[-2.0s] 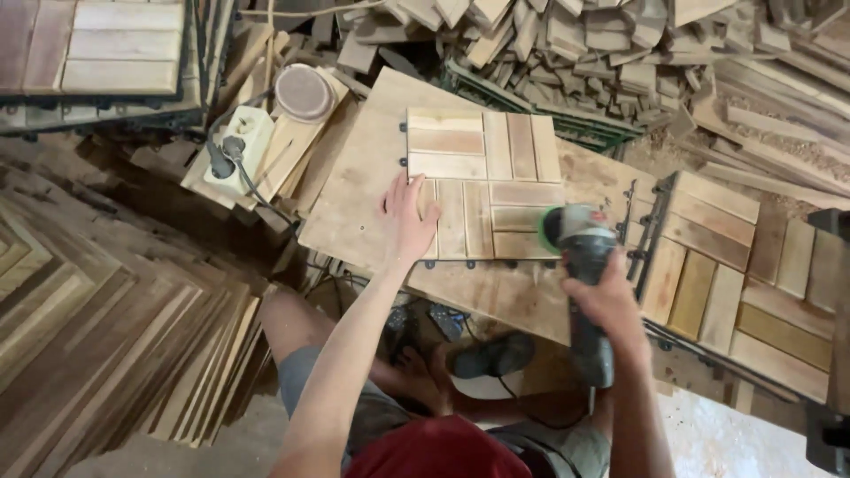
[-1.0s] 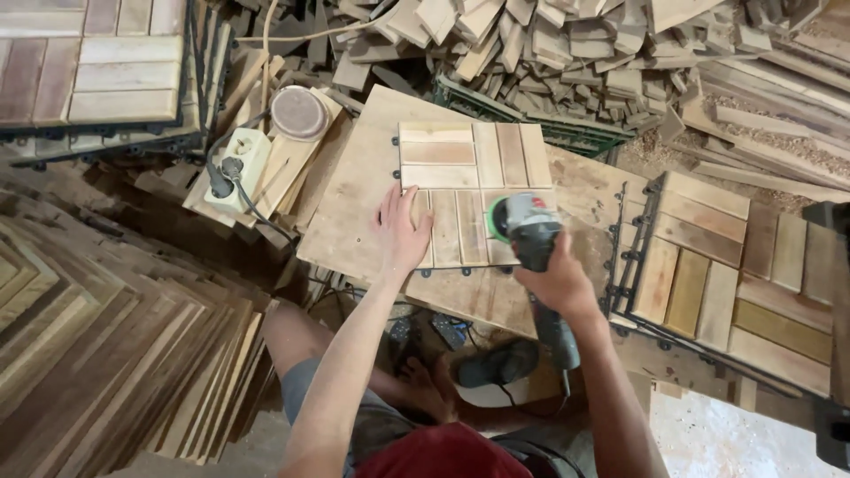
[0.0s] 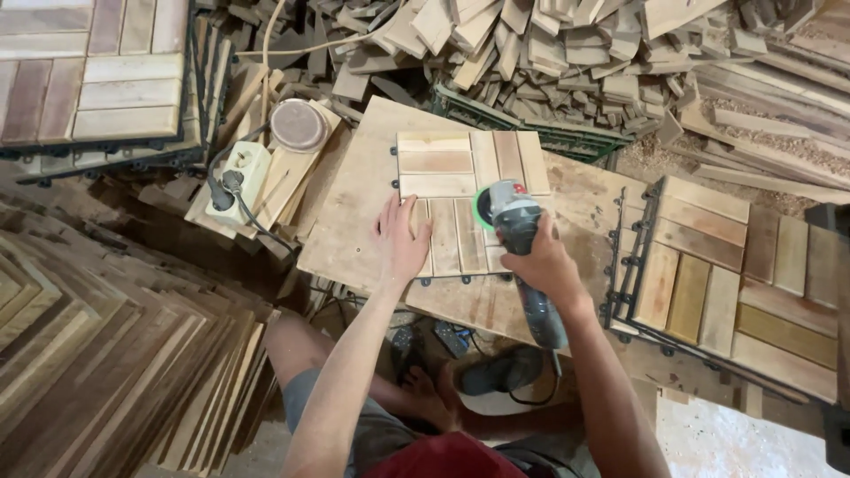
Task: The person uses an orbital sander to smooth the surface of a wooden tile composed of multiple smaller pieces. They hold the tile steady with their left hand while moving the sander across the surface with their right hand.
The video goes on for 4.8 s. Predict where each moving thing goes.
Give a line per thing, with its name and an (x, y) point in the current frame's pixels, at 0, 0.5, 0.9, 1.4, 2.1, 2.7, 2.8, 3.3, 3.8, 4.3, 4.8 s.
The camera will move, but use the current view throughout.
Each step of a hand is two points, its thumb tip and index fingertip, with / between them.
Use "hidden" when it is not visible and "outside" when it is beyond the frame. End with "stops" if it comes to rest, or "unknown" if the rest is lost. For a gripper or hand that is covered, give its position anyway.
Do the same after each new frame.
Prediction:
grey power sander with green pad: (523, 250) (567, 248) (528, 245) (565, 246) (564, 246) (534, 243) (536, 242) (555, 237) (556, 235) (526, 246) (555, 244)
right hand: (497, 261)/(537, 219) (535, 256)/(579, 231) (503, 258)/(545, 213) (536, 251)/(587, 221) (535, 251)/(577, 219) (508, 252)/(551, 211) (511, 252)/(554, 211) (526, 245)/(570, 211) (535, 239)/(570, 207) (498, 257)/(534, 218) (531, 250)/(571, 226)

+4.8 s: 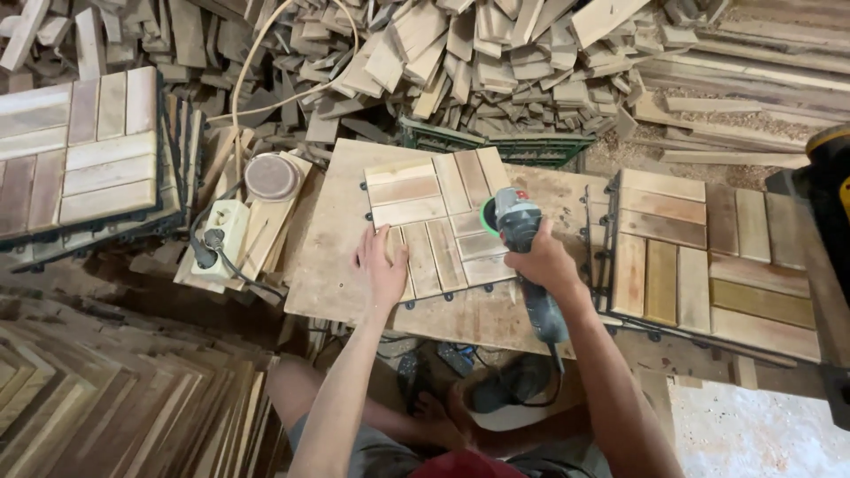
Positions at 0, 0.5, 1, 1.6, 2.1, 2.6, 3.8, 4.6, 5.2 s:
grey power sander with green pad: (526, 250) (513, 260) (526, 251) (501, 253) (542, 238) (481, 278) (488, 287) (513, 279) (482, 280)
left hand: (407, 248)/(389, 226) (406, 250)/(389, 228) (408, 251)/(390, 229) (407, 251)/(389, 228) (406, 252)/(388, 228) (407, 250)/(388, 228) (408, 273)/(392, 250) stops
right hand: (504, 259)/(539, 229) (493, 274)/(520, 238) (497, 261)/(530, 229) (482, 263)/(509, 226) (517, 240)/(555, 216) (459, 291)/(488, 244) (459, 307)/(489, 268) (487, 293)/(518, 255) (461, 292)/(492, 249)

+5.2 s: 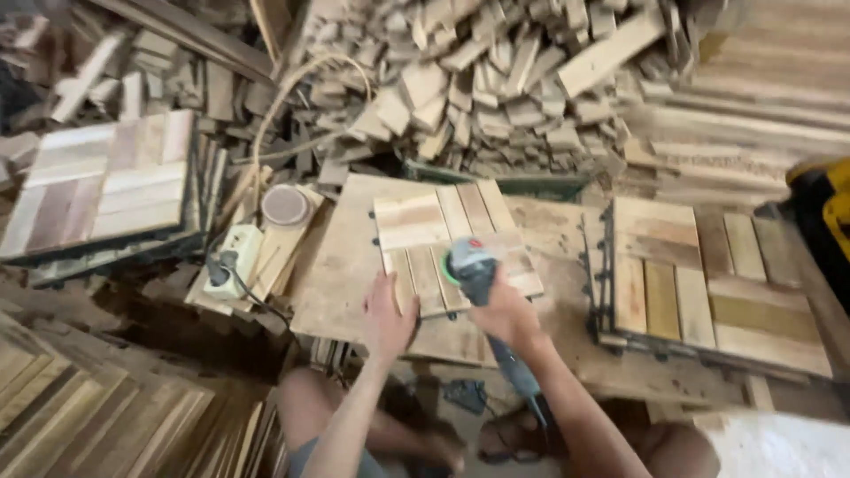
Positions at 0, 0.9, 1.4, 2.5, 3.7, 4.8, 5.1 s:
grey power sander with green pad: (486, 300) (494, 282) (534, 278) (546, 260) (503, 305) (525, 332) (572, 325)
left hand: (416, 297)/(394, 274) (416, 295)/(394, 261) (415, 300)/(396, 263) (407, 269)/(391, 253) stops
right hand: (465, 310)/(495, 271) (474, 293)/(509, 250) (506, 284)/(543, 248) (522, 263)/(560, 241) (472, 311)/(500, 276) (504, 346)/(542, 298) (548, 327)/(594, 293)

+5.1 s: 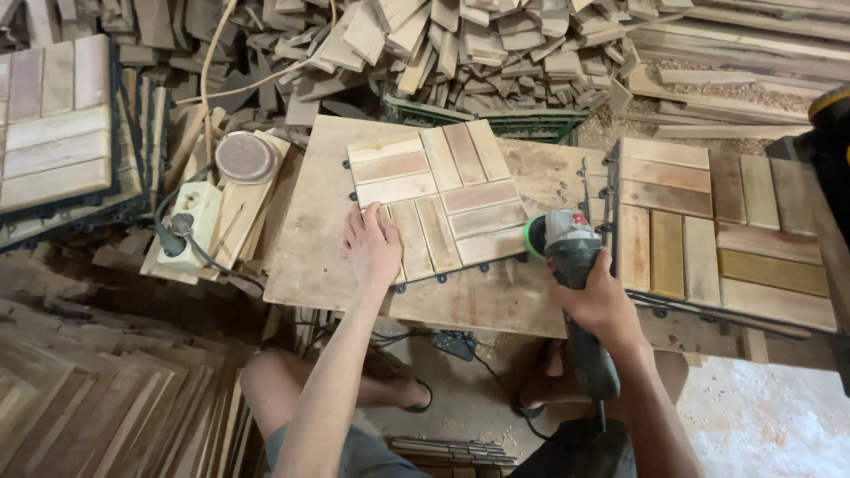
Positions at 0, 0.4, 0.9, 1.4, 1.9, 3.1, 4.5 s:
grey power sander with green pad: (575, 287) (505, 296) (529, 287) (462, 299) (540, 284) (443, 278) (482, 241)
left hand: (391, 224)/(379, 207) (393, 224)/(380, 205) (384, 226)/(379, 207) (367, 217)/(371, 203) (365, 195)/(358, 189) (354, 173)/(352, 164) (345, 178)/(356, 169)
right hand: (551, 291)/(600, 251) (485, 309)/(523, 256) (495, 297)/(537, 263) (444, 315)/(478, 250) (501, 296)/(548, 257) (429, 290)/(446, 258) (456, 258)/(489, 214)

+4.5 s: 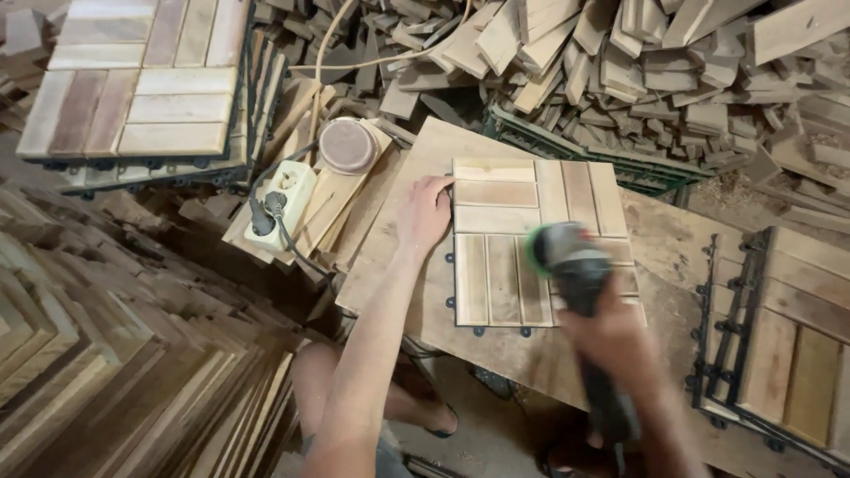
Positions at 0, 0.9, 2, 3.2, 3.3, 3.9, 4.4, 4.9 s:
grey power sander with green pad: (586, 308) (540, 294) (724, 356) (701, 407) (705, 406) (654, 425) (636, 399) (609, 385)
square slatted wooden tile: (542, 238) (541, 241) (539, 242) (513, 300) (512, 293) (524, 268) (527, 253) (526, 246)
left hand: (443, 193)/(455, 185) (452, 185)/(460, 183) (569, 257)/(551, 243) (629, 426)/(609, 329) (614, 402)/(610, 334) (539, 373)/(535, 303) (495, 241)/(479, 203) (501, 236)/(480, 202)
right hand: (553, 320)/(598, 278) (512, 310)/(559, 259) (694, 351)/(730, 332) (664, 408)/(702, 373) (672, 405)/(708, 365) (623, 442)/(659, 382) (612, 414)/(670, 348) (582, 402)/(639, 340)

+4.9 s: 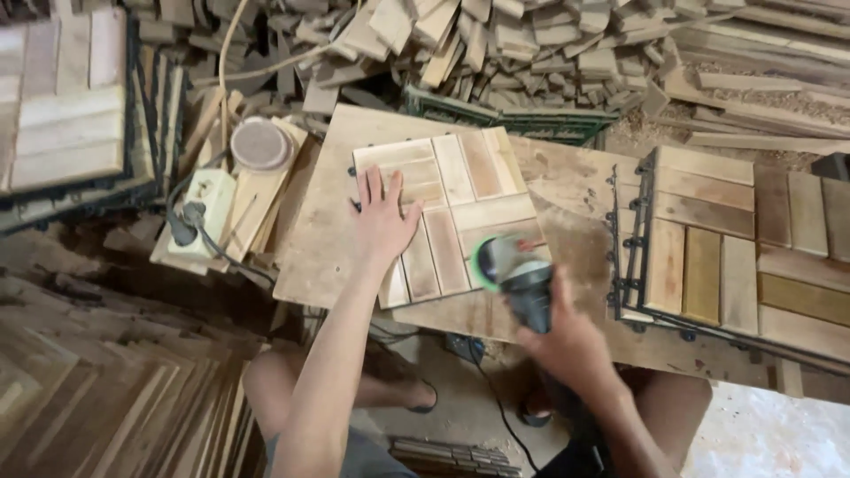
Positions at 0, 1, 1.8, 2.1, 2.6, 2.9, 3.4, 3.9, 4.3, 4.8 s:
grey power sander with green pad: (534, 316) (576, 307) (578, 301) (534, 300) (580, 298) (538, 298) (561, 293) (535, 285) (539, 281) (550, 283)
right hand: (512, 336)/(554, 271) (559, 321)/(604, 269) (559, 314)/(605, 263) (508, 316)/(551, 258) (556, 310)/(605, 261) (512, 311)/(556, 255) (528, 290)/(579, 251) (498, 292)/(535, 233) (521, 289)/(537, 218) (531, 287)/(542, 227)

